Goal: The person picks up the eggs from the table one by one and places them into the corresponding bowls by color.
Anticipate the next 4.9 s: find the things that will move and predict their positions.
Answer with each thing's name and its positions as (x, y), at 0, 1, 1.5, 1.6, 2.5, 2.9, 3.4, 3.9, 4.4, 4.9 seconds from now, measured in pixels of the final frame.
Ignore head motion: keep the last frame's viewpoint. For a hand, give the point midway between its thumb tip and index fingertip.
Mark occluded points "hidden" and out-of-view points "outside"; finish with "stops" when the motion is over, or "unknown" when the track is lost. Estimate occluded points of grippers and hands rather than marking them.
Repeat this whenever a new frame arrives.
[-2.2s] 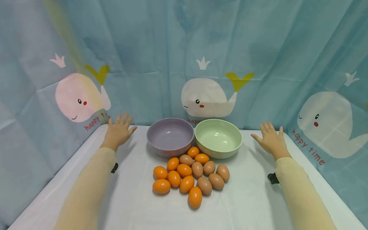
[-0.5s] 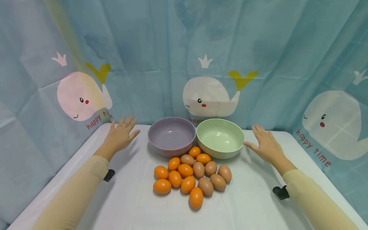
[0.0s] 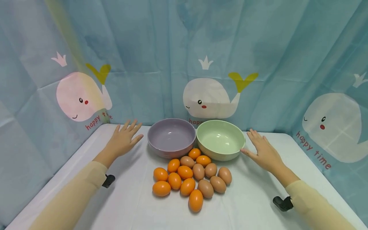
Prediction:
left hand: (137, 130) (142, 135) (144, 132) (144, 131) (142, 134) (144, 135) unknown
right hand: (243, 142) (240, 151) (241, 158) (240, 159) (232, 164) (227, 170) (225, 174) stops

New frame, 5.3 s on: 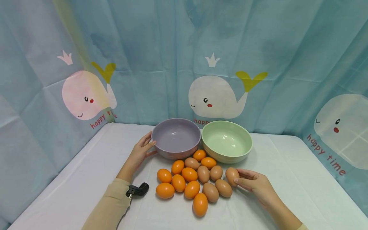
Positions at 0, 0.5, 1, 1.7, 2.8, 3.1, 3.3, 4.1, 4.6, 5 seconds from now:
brown egg: (232, 176) (233, 175) (233, 163) (228, 145) (216, 140) (216, 142) (215, 143) stops
right hand: (232, 176) (233, 174) (233, 162) (228, 143) (214, 138) (214, 141) (214, 142) stops

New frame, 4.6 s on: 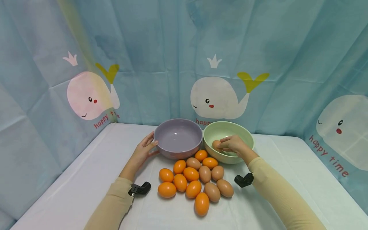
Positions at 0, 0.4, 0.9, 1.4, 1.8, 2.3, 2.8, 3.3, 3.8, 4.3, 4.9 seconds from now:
brown egg: (225, 188) (225, 188) (225, 188) (225, 188) (225, 188) (225, 188) (225, 188) (225, 188) (225, 187) (225, 188) (228, 170)
right hand: (215, 145) (215, 145) (216, 143) (218, 141) (223, 151) (227, 165) (227, 175) (225, 184) (223, 187) (223, 187) (226, 169)

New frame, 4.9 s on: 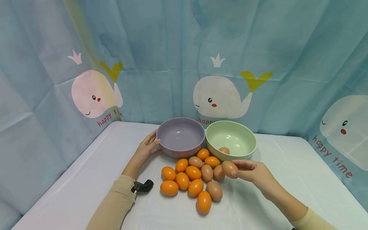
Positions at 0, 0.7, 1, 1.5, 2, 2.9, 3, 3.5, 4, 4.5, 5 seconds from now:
brown egg: (230, 169) (229, 149) (228, 143) (225, 137) (222, 134) (219, 139) (219, 140) (218, 141) stops
right hand: (228, 168) (228, 147) (227, 140) (224, 135) (221, 132) (217, 137) (217, 138) (217, 140) (217, 141) (219, 136) (222, 146)

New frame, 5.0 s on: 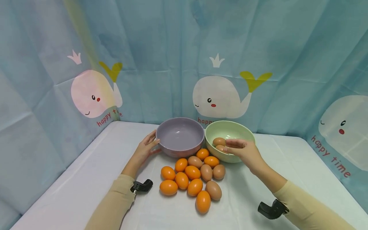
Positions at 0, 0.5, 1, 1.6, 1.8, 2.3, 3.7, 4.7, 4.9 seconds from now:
brown egg: (214, 190) (214, 190) (214, 190) (214, 190) (214, 191) (214, 190) (223, 147) (220, 132) (220, 133)
right hand: (222, 146) (221, 163) (220, 181) (215, 189) (214, 190) (213, 190) (224, 147) (220, 131) (220, 132)

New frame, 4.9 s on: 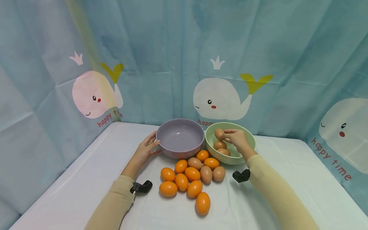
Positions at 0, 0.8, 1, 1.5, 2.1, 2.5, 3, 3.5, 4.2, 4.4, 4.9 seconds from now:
orange egg: (203, 204) (203, 204) (203, 204) (203, 204) (203, 204) (203, 204) (203, 204) (203, 204) (202, 204) (203, 204) (196, 171)
right hand: (220, 133) (219, 137) (219, 137) (219, 136) (217, 148) (211, 170) (205, 189) (201, 199) (200, 204) (200, 201) (192, 168)

